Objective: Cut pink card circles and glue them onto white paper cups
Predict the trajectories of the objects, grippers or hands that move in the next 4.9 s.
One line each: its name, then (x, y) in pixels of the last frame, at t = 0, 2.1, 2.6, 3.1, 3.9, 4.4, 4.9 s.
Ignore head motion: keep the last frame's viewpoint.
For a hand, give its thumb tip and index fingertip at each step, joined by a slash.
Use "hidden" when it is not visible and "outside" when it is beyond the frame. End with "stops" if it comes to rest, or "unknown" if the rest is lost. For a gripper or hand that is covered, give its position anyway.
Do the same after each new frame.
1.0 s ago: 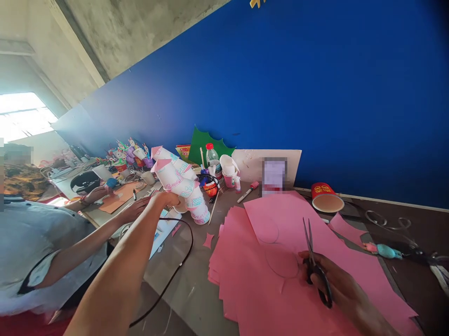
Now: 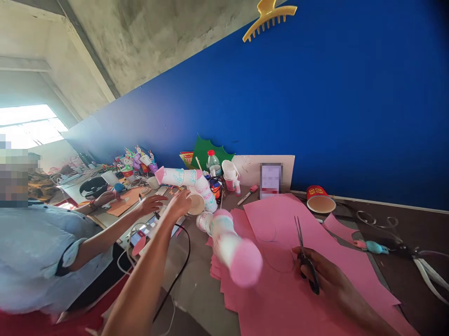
white paper cup with pink cone: hidden hidden (237, 240) (237, 240) (237, 240) (244, 236) (247, 233)
white paper cup with coloured lettering: hidden (172, 255) (207, 229) (196, 290) (229, 270) (225, 239) (227, 240)
left hand: (191, 196)/(191, 192) (264, 248)/(257, 223) (174, 273)/(155, 256) (152, 275)/(155, 257) (217, 284)/(205, 256) (229, 247)/(232, 230) (233, 249)/(230, 228)

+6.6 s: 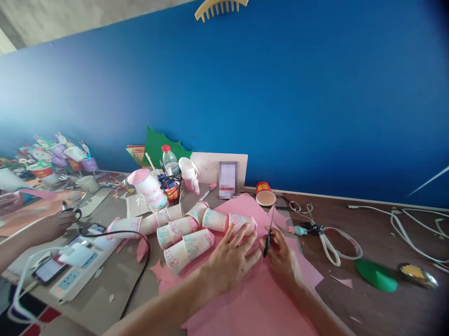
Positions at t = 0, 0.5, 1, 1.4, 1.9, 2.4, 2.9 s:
black-handled scissors: (269, 234) (266, 236) (266, 235) (269, 236) (280, 232) (259, 246) (263, 234)
pink-patterned paper cup with pink top: (241, 225) (210, 199) (213, 203) stops
blue-patterned paper cup with pink top: (215, 220) (191, 212) (198, 215) stops
white paper cup with pink cone: (199, 243) (193, 238) (189, 233) (193, 239) stops
left hand: (250, 261)/(260, 248) (212, 216)/(217, 210) (235, 241)/(239, 230) (237, 284)/(240, 262) (230, 278)/(233, 257) (234, 270)/(234, 249) (230, 265)/(229, 241)
right hand: (264, 241)/(264, 229) (265, 241)/(263, 228) (262, 240)/(263, 228) (263, 239)/(264, 230) (276, 235)/(276, 228) (259, 254)/(258, 233) (267, 245)/(262, 233)

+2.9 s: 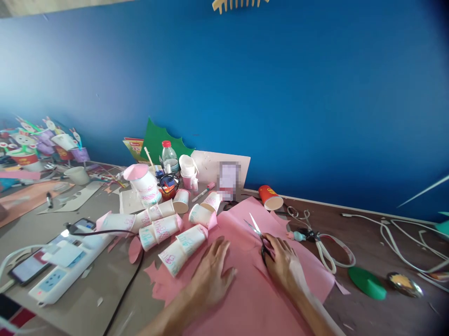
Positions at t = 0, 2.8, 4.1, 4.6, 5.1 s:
black-handled scissors: (262, 238) (254, 272) (250, 257) stops
pink card sheet with traced circles: (247, 230) (210, 203) (220, 209) stops
left hand: (229, 268)/(228, 243) (213, 219)/(212, 210) (224, 228)/(226, 221) unknown
right hand: (265, 249)/(261, 237) (255, 284)/(246, 277) (247, 260)/(241, 261) (247, 258)/(244, 266) (246, 258)/(246, 269)

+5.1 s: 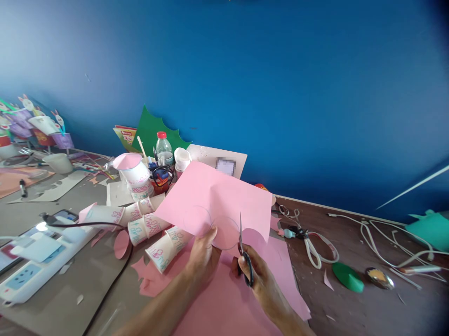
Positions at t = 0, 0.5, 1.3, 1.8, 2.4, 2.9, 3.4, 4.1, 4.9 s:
black-handled scissors: (243, 251) (242, 251) (241, 253) (240, 254) (240, 255) (241, 257) (242, 259) (244, 259) (258, 266)
pink card sheet with traced circles: (216, 203) (216, 201) (217, 200) (219, 199) (225, 199) (230, 200) (233, 200) (237, 202) (227, 199)
left hand: (218, 222)/(225, 226) (218, 223)/(225, 224) (216, 220)/(225, 222) (214, 219)/(218, 214) (214, 220)/(213, 220) stops
right hand: (240, 253)/(238, 265) (238, 254)/(235, 259) (237, 257)/(233, 252) (238, 258)/(232, 252) (237, 260)/(232, 254) (236, 263)/(232, 257) (237, 264)/(234, 259) (239, 264)/(237, 259) (262, 274)/(251, 270)

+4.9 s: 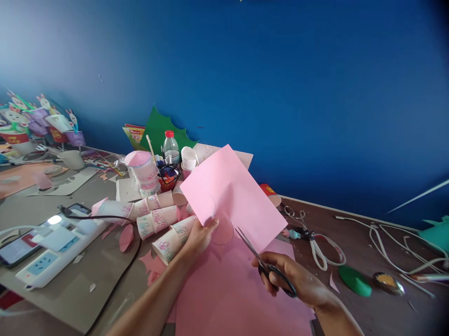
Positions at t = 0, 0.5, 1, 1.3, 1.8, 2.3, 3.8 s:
black-handled scissors: (263, 264) (260, 263) (259, 253) (253, 248) (250, 251) stops
pink card sheet with traced circles: (232, 198) (240, 204) (239, 213) (246, 215) (255, 226) (258, 229) hidden
left hand: (218, 219)/(218, 218) (225, 226)/(224, 225) (231, 232)/(235, 223) (237, 233)/(239, 226) (237, 235)/(239, 233) (237, 238)/(237, 241) unknown
right hand: (268, 271)/(256, 267) (262, 269)/(255, 271) (261, 257)/(256, 265) (250, 252)/(242, 248) (249, 256)/(239, 250) (249, 255)/(245, 266) (250, 257)/(240, 251)

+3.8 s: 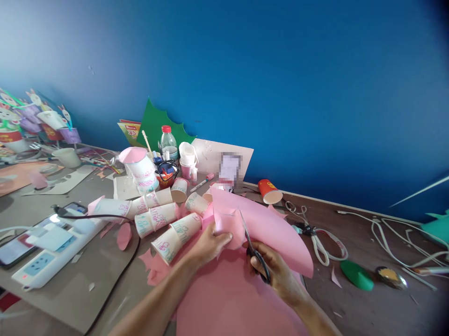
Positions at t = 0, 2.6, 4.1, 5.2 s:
black-handled scissors: (253, 249) (274, 262) (256, 249) (245, 245)
right hand: (251, 255)/(241, 248) (288, 274)/(267, 270) (259, 251)/(247, 251) (248, 243)/(236, 246)

